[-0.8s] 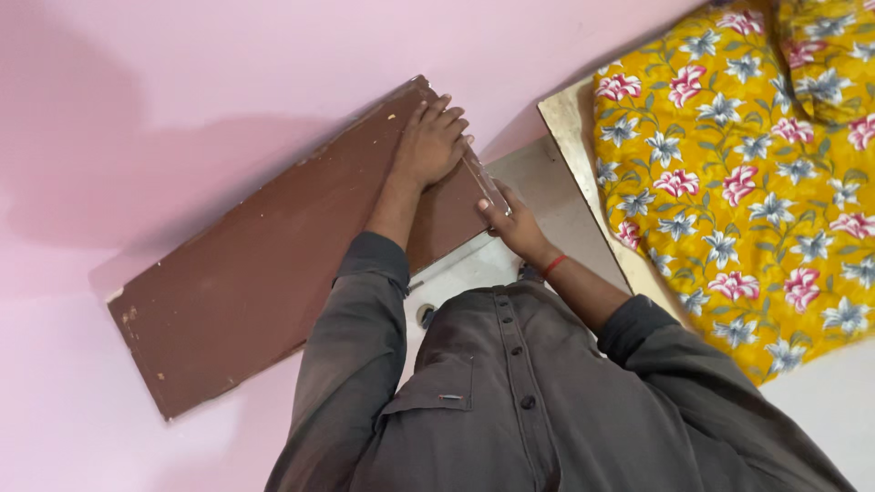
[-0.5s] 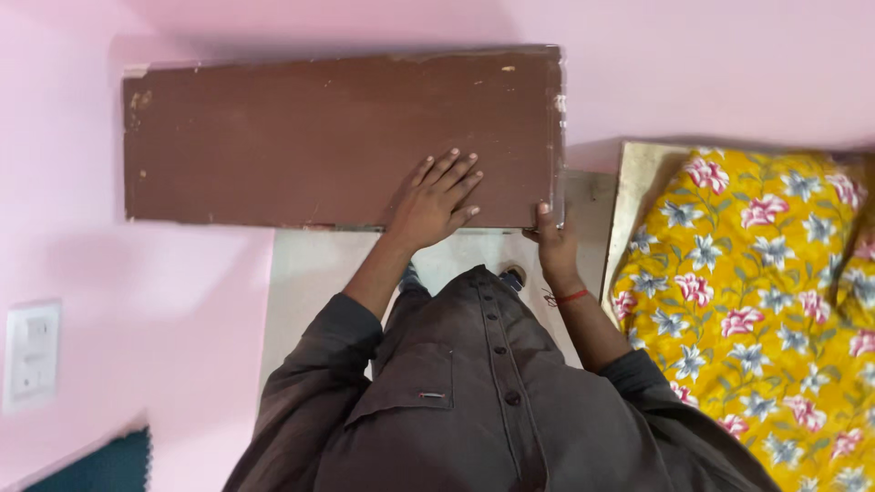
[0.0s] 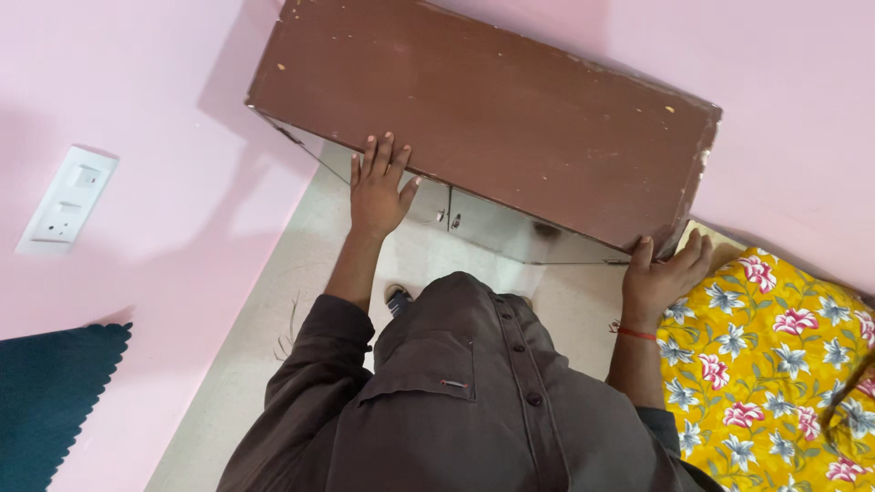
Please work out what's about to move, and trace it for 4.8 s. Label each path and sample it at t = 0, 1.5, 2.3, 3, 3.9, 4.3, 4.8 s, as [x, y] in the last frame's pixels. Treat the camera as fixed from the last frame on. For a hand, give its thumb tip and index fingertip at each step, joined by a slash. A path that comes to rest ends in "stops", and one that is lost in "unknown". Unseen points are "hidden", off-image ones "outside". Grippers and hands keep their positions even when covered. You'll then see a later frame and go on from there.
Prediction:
brown two-door cabinet: [481, 126] [453, 181] [465, 187] [483, 198] [517, 121] [529, 117] [514, 106]
left hand: [419, 183]/[408, 148] [211, 172]/[228, 164] [233, 158]/[243, 153] [247, 140]/[254, 136] [352, 91]/[335, 48] [374, 126]/[366, 67] [377, 134]/[363, 66]
right hand: [639, 241]/[683, 232] [192, 143]/[225, 134] [206, 132]/[234, 123] [234, 122]/[258, 116] [463, 172]/[499, 149] [471, 177]/[509, 155] [479, 185]/[505, 156]

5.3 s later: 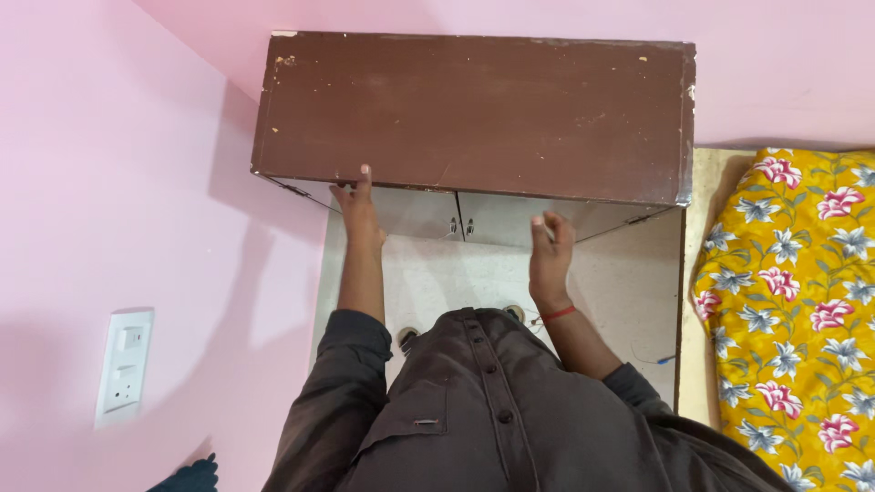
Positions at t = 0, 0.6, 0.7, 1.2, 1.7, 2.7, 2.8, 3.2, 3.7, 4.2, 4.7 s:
left hand: [367, 167]/[328, 184] [374, 154]/[330, 177] [375, 153]/[333, 172] [304, 159]/[268, 161] [293, 155]/[273, 159] [345, 335]/[331, 337] [357, 332]/[345, 335] [403, 287]/[390, 277] [403, 341]/[385, 338] [416, 383]/[400, 381] [429, 335]/[414, 321]
right hand: [537, 218]/[545, 213] [610, 183]/[585, 187] [610, 182]/[587, 187] [584, 185]/[630, 202] [574, 186]/[629, 202] [504, 368]/[515, 369] [503, 354]/[516, 351] [560, 292]/[560, 287] [639, 197]/[642, 200] [605, 219]/[634, 210] [574, 407]/[589, 413]

